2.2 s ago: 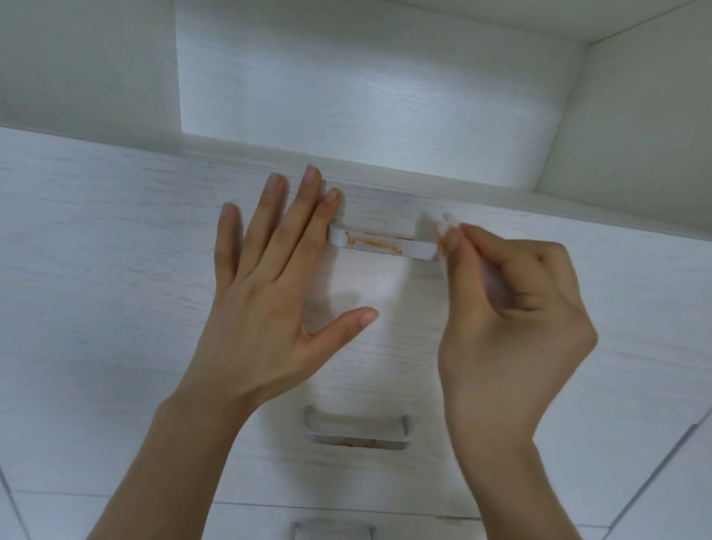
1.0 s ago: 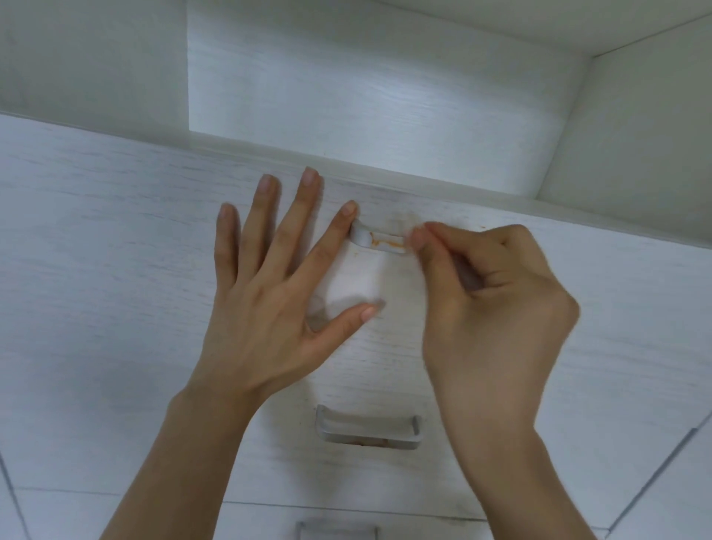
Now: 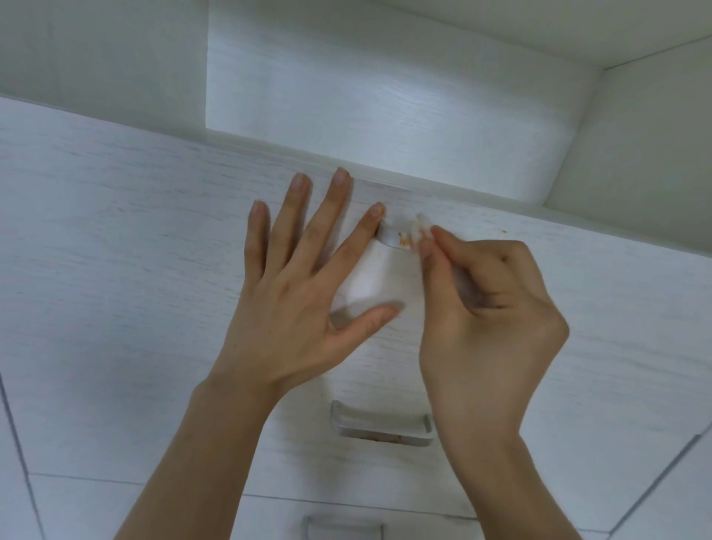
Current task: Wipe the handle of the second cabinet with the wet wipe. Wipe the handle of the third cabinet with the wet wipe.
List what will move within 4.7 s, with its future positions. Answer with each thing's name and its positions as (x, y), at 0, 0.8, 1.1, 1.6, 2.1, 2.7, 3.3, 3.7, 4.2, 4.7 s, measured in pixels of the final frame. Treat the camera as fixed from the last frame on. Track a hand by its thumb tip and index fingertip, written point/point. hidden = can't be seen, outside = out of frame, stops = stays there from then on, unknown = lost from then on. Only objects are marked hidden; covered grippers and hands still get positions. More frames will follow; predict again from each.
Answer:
white wet wipe: (422, 230) (426, 227) (399, 224) (404, 226) (381, 216) (388, 252) (509, 264) (421, 276) (458, 450) (430, 458)
left hand: (400, 293)/(371, 198) (380, 283)/(343, 189) (381, 282)/(342, 189) (374, 276)/(341, 189) (374, 276)/(341, 188) (366, 269)/(342, 189) (373, 281)/(339, 190) (362, 317)/(336, 223) (338, 453)/(313, 365) (354, 439)/(319, 362)
right hand: (432, 246)/(438, 228) (426, 242)/(436, 221) (409, 245)/(415, 224) (398, 242)/(406, 221) (390, 226)/(404, 203) (377, 222)/(377, 218) (534, 237)/(522, 231) (434, 285)/(439, 264) (443, 419)/(453, 404) (444, 433)/(444, 420)

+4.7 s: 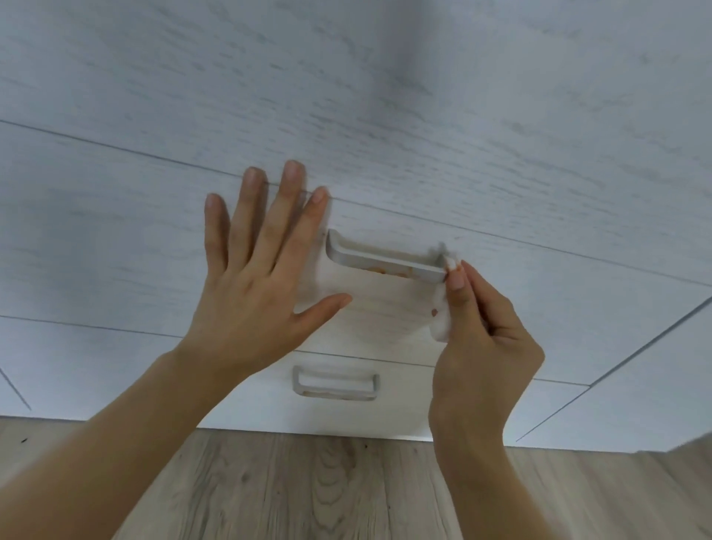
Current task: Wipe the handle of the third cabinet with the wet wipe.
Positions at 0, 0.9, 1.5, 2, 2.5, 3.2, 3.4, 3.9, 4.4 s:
white wet wipe: (443, 296) (429, 291) (441, 284) (420, 282) (449, 283) (419, 274) (399, 275) (371, 269) (370, 271)
left hand: (353, 280)/(310, 180) (364, 267)/(308, 179) (359, 267)/(311, 182) (357, 266)/(312, 183) (357, 267)/(312, 184) (357, 266)/(314, 185) (355, 265)/(313, 186) (334, 263)/(298, 182) (326, 262)/(287, 179)
right hand: (462, 269)/(464, 255) (429, 279)/(449, 264) (449, 277)/(456, 264) (427, 269)/(434, 258) (434, 281)/(458, 262) (409, 274)/(426, 258) (389, 273)/(402, 260) (367, 274)/(377, 260) (356, 265)/(368, 257)

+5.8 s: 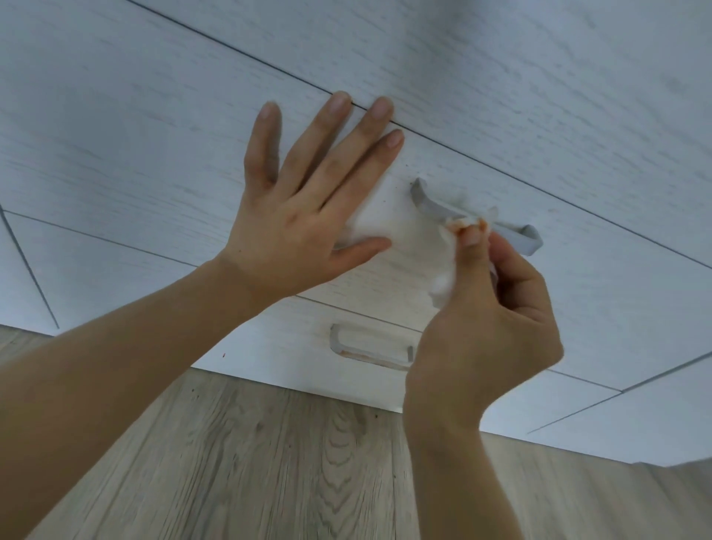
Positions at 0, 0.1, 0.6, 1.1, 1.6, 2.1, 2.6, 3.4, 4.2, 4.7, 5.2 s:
white wet wipe: (454, 251) (478, 263) (534, 257) (502, 293) (432, 374) (416, 369) (402, 374) (376, 361) (372, 359) (381, 361) (379, 360)
left hand: (393, 217)/(377, 114) (394, 217)/(376, 115) (390, 215)/(374, 109) (364, 255)/(357, 172) (332, 346)/(329, 284) (332, 335)/(326, 284) (332, 337)/(329, 287) (332, 333)/(328, 287) (328, 333)/(330, 288) stops
right hand: (474, 222)/(481, 227) (502, 231)/(507, 238) (555, 230)/(535, 224) (523, 269)/(523, 260) (436, 356)/(441, 353) (415, 366)/(420, 360) (406, 374)/(415, 366) (379, 361)/(384, 352) (375, 361)/(380, 352) (377, 359)/(383, 348) (381, 357)/(389, 346)

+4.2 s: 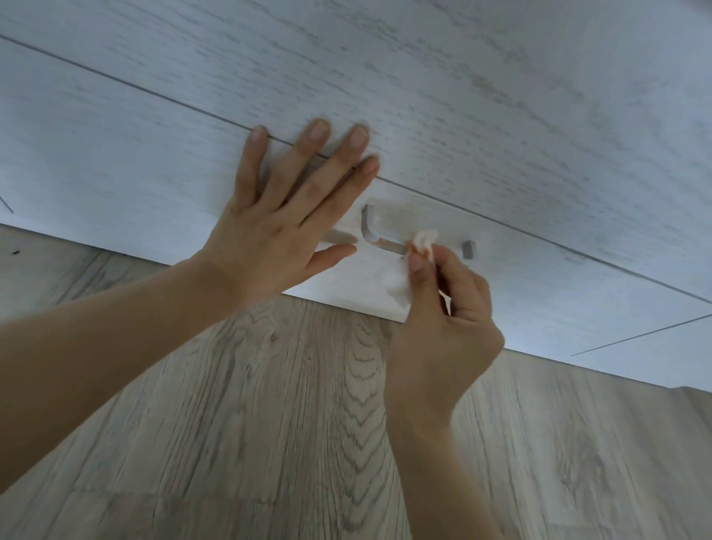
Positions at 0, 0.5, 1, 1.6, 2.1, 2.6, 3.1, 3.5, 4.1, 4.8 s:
white wet wipe: (421, 251) (433, 253) (431, 252) (395, 241) (392, 245) (394, 241) (385, 242) (381, 239) (379, 221) (377, 231)
left hand: (355, 224)/(363, 146) (353, 222)/(362, 145) (352, 227)/(363, 147) (349, 225)/(362, 145) (349, 224)/(362, 146) (348, 225)/(360, 148) (335, 220)/(347, 144) (338, 224)/(349, 148) (322, 209)/(330, 136) (323, 212)/(326, 137)
right hand: (424, 253)/(433, 241) (427, 250)/(436, 235) (433, 247)/(446, 232) (399, 243)/(410, 226) (397, 243)/(408, 226) (401, 243)/(408, 228) (384, 241)/(399, 226) (380, 240)/(395, 228) (393, 209)/(402, 199) (369, 222)/(379, 209)

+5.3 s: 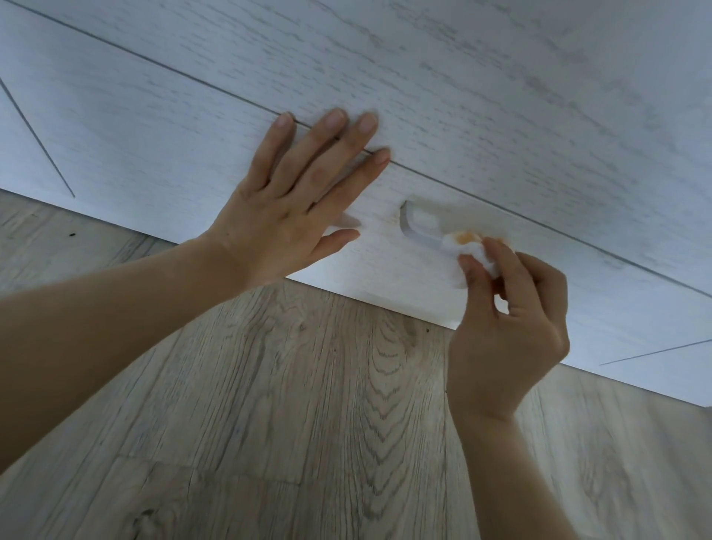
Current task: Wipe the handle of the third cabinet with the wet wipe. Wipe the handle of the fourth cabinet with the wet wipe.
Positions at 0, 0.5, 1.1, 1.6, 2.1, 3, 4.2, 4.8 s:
white wet wipe: (469, 249) (510, 263) (474, 257) (382, 210) outside hidden hidden hidden
left hand: (358, 207)/(372, 131) (353, 209)/(368, 129) (348, 206)/(364, 126) (322, 194)/(336, 107) (228, 117)/outside unknown
right hand: (474, 258)/(491, 239) (523, 254)/(524, 237) (457, 244)/(466, 230) (365, 201)/(375, 180) outside unknown

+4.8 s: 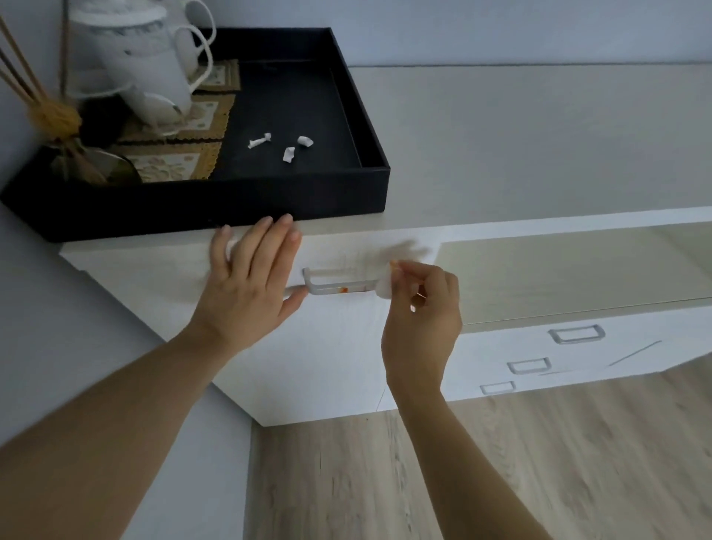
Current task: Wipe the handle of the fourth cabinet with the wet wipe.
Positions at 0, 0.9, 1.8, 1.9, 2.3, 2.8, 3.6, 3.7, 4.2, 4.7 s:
white wet wipe: (386, 283) (393, 291) (394, 287) (389, 290) (379, 288) (374, 299) (389, 291) (380, 292) (370, 295) (373, 300)
right hand: (398, 270)/(393, 268) (399, 281)/(395, 288) (393, 284)/(397, 286) (381, 287)/(390, 284) (381, 289)/(383, 286) (382, 291)/(390, 283) (390, 289)/(402, 277) (387, 289)/(399, 275) (373, 289)/(380, 282) (376, 294)/(375, 299)

